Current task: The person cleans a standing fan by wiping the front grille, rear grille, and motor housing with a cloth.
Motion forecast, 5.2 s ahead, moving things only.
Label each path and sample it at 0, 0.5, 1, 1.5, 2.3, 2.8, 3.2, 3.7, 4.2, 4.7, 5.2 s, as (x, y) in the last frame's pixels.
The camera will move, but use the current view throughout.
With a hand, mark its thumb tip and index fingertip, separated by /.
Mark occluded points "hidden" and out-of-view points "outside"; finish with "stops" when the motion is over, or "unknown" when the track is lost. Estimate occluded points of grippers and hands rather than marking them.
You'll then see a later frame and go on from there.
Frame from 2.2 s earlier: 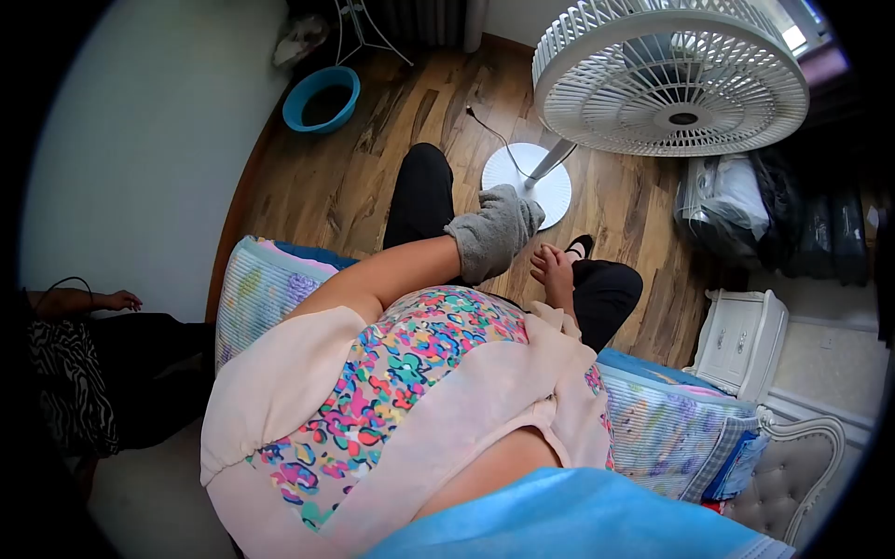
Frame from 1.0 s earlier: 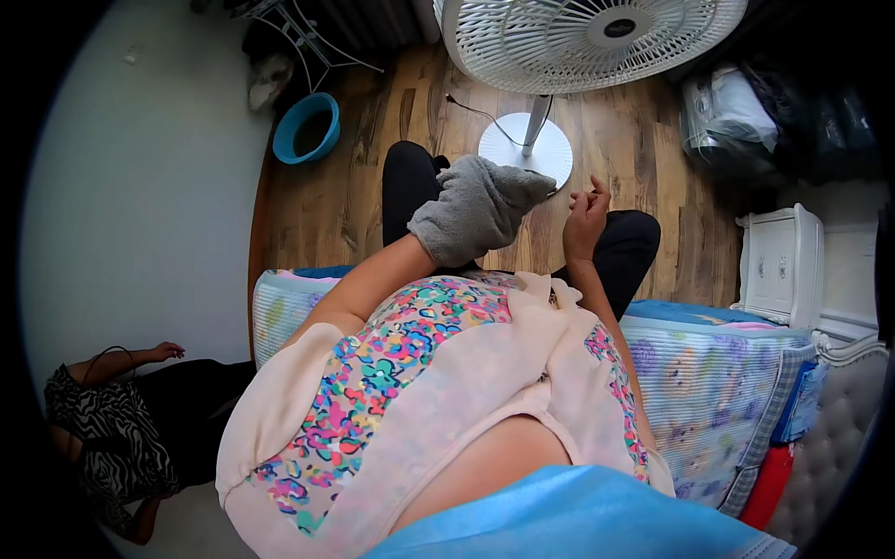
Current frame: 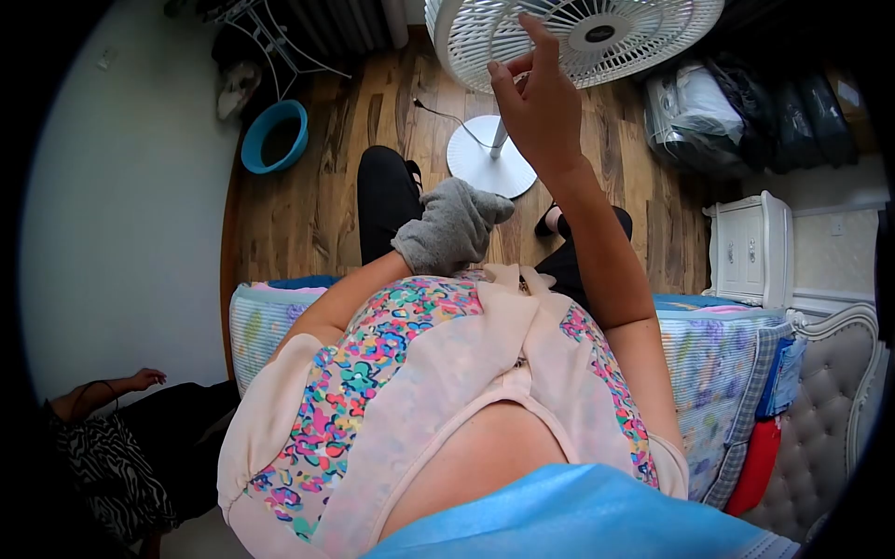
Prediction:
gray cleaning cloth: (450, 226) (455, 223) (452, 219) (464, 189) (479, 188) (575, 162) (525, 117) (518, 135) (510, 150) (522, 134) (530, 136)
white standing fan: (579, 31) (579, 31) (579, 31) (579, 31) (579, 31) (579, 31) (557, 26) (557, 35) (552, 36) (561, 30) (560, 25)
left hand: (485, 218)/(489, 209) (494, 218)/(505, 209) (464, 204)/(471, 191) (495, 203)/(505, 183) (487, 187)/(492, 171) (434, 107)/(420, 85) (467, 52)/outside (479, 59)/(465, 4) (481, 70)/(471, 8) (478, 69)/(467, 13) (480, 69)/(469, 18)
right hand: (504, 65)/(539, 13) (511, 60)/(537, 10) (472, 134)/(469, 114) (504, 220)/(500, 221) (510, 192)/(516, 175) (547, 152)/(563, 126) (492, 117)/(500, 88) (513, 102)/(492, 85) (475, 138)/(491, 104) (484, 117)/(486, 82) (485, 128)/(505, 89)

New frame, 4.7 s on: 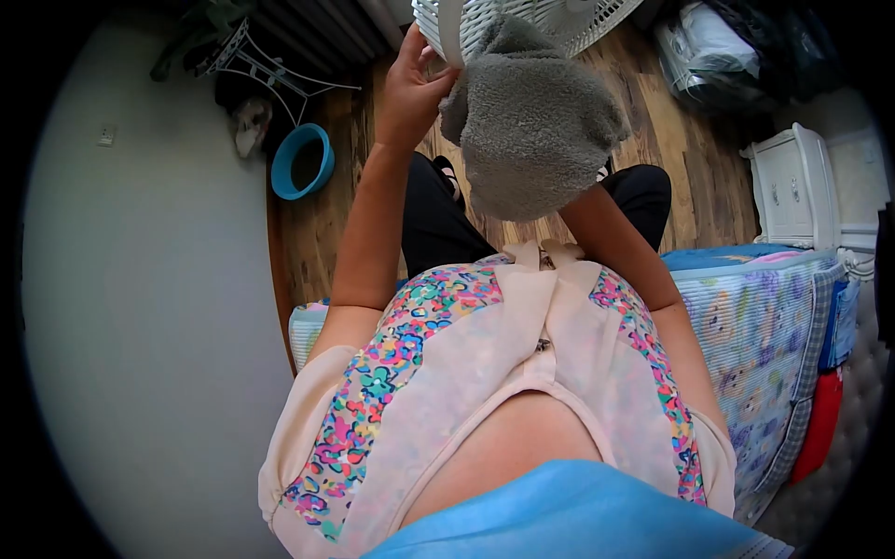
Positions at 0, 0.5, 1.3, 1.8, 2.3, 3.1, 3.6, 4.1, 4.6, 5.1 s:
gray cleaning cloth: (531, 123) (541, 123) hidden hidden hidden (555, 86) (546, 45) (544, 73) (561, 74) (572, 67)
white standing fan: (531, 8) (529, 4) outside outside outside outside outside outside outside outside
right hand: (487, 115)/(482, 77) (493, 124)/(503, 80) unknown

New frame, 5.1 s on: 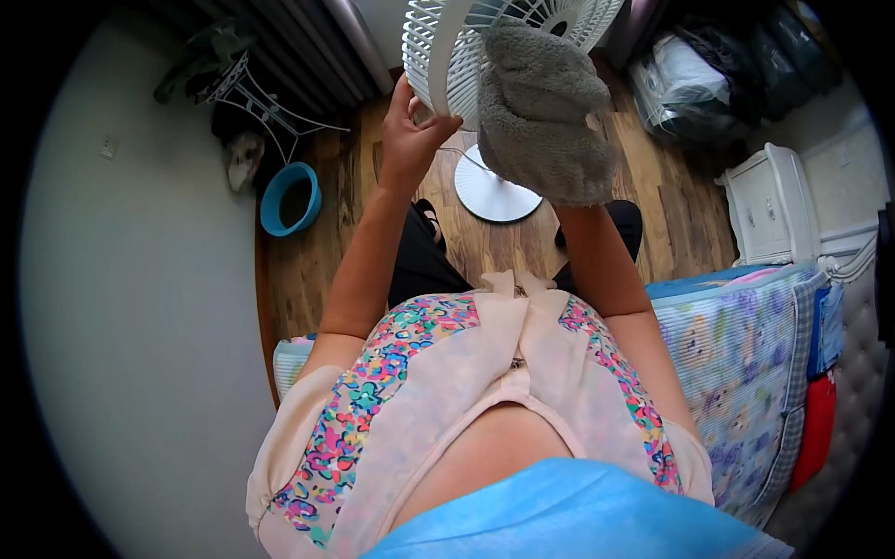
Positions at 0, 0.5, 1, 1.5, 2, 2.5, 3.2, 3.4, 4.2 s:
gray cleaning cloth: (544, 112) (528, 117) (530, 126) (530, 122) (542, 109) (525, 146) (535, 136) (521, 161) (536, 149)
white standing fan: (512, 17) (509, 23) (496, 33) (501, 33) (509, 25) (509, 34) (504, 40) (504, 43) (504, 48)
right hand: (536, 117)/(533, 86) (537, 115)/(532, 86) (539, 113)/(528, 89) (522, 104)/(514, 72) (528, 74)/(524, 47) (515, 123)/(505, 92) (488, 128)/(493, 90) (470, 152)/(477, 115) (542, 127)/(507, 106)

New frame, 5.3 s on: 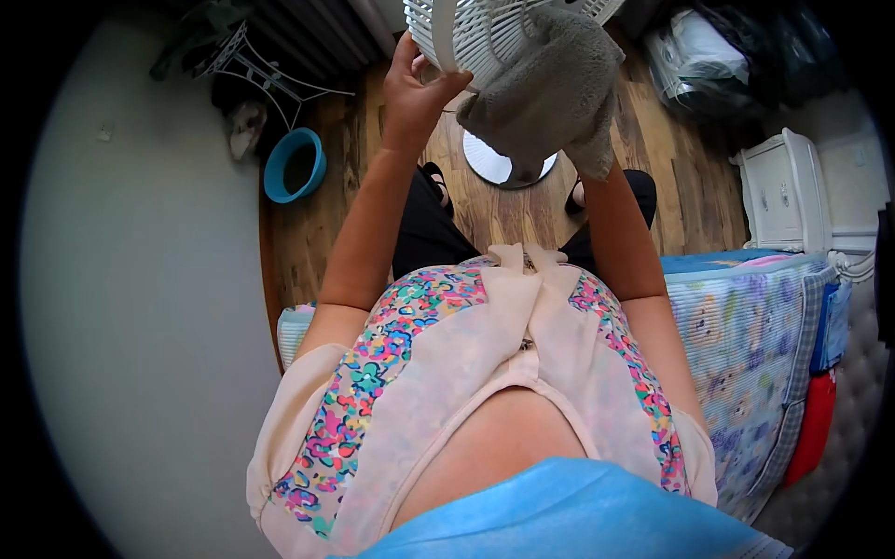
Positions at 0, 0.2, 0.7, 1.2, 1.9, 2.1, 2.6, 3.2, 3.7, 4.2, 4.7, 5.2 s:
gray cleaning cloth: (548, 92) (541, 102) (536, 105) (544, 102) (550, 120) (550, 135) (507, 131) (553, 110) (544, 111) (551, 111) (516, 120) (525, 116)
white standing fan: (506, 11) (514, 9) (507, 12) (504, 13) (500, 31) (494, 35) (499, 37) (489, 39) (482, 32) (492, 41) stops
right hand: (534, 68)/(524, 50) (498, 86)/(518, 50) (517, 91)/(511, 61) (505, 98)/(517, 62) (552, 78)/(533, 63) (541, 79)/(530, 57) (468, 120)/(482, 82) (498, 87)/(514, 46) (507, 90)/(516, 48) (545, 82)/(547, 47) (496, 93)/(502, 60) (521, 79)/(514, 52)

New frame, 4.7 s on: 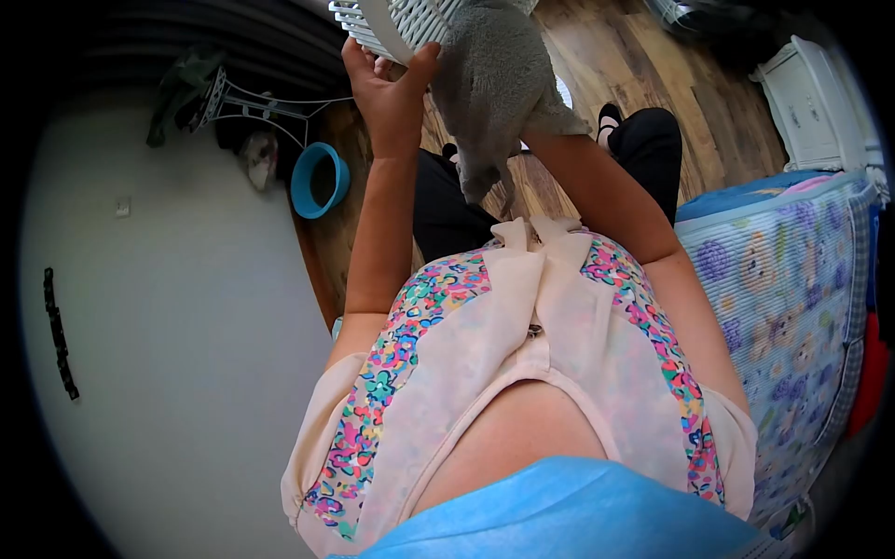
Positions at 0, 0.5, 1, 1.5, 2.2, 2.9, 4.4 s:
gray cleaning cloth: (496, 87) (505, 80) (506, 74) (521, 85) (532, 83) (537, 116) (522, 109)
white standing fan: (431, 11) (429, 11) (434, 12) (434, 19) (434, 14) (440, 12) outside
right hand: (464, 66)/(462, 30) (485, 43)/(472, 17) (490, 48)/(470, 23) (544, 41)/(503, 16) (547, 22)/(524, 8) (504, 77)/(509, 48) (509, 70)/(517, 50)

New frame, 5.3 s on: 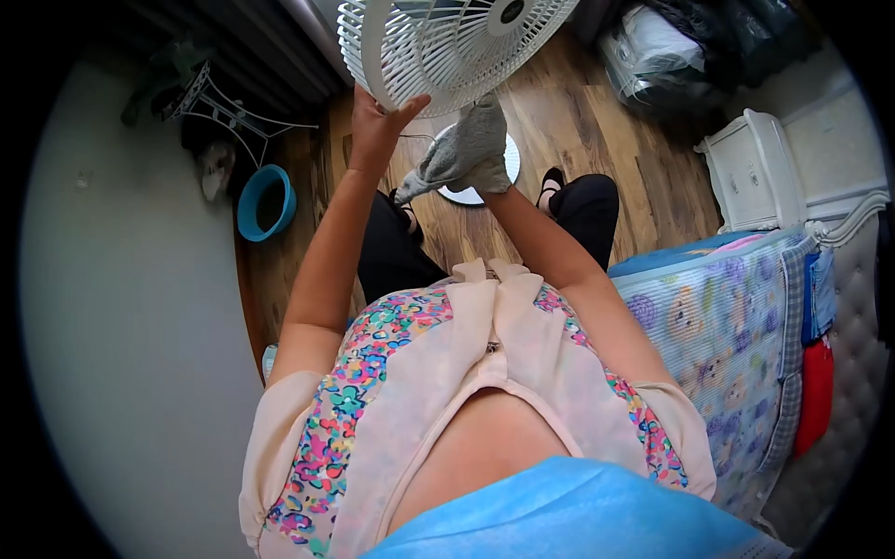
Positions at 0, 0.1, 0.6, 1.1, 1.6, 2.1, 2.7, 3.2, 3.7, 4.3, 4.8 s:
gray cleaning cloth: (466, 151) (495, 148) (620, 14) (608, 18) (478, 124) (430, 188) (362, 235) (275, 172) outside (322, 89) (371, 184)
white standing fan: (459, 25) (450, 38) (451, 37) (453, 38) (446, 49) (470, 22) (450, 14) (450, 14) (474, 14) stops
left hand: (424, 95)/(395, 66) (415, 98)/(390, 68) (412, 99)/(387, 66) (411, 109)/(379, 71) (418, 103)/(390, 72) (412, 105)/(367, 62) (419, 223)/(394, 179) (265, 163)/(280, 129) outside (367, 29)/outside (394, 142)/(379, 129)
right hand: (454, 142)/(465, 129) (481, 114)/(493, 104) outside outside (459, 63)/(466, 54) (391, 140)/(382, 138) (359, 229)/(334, 217) outside outside outside outside

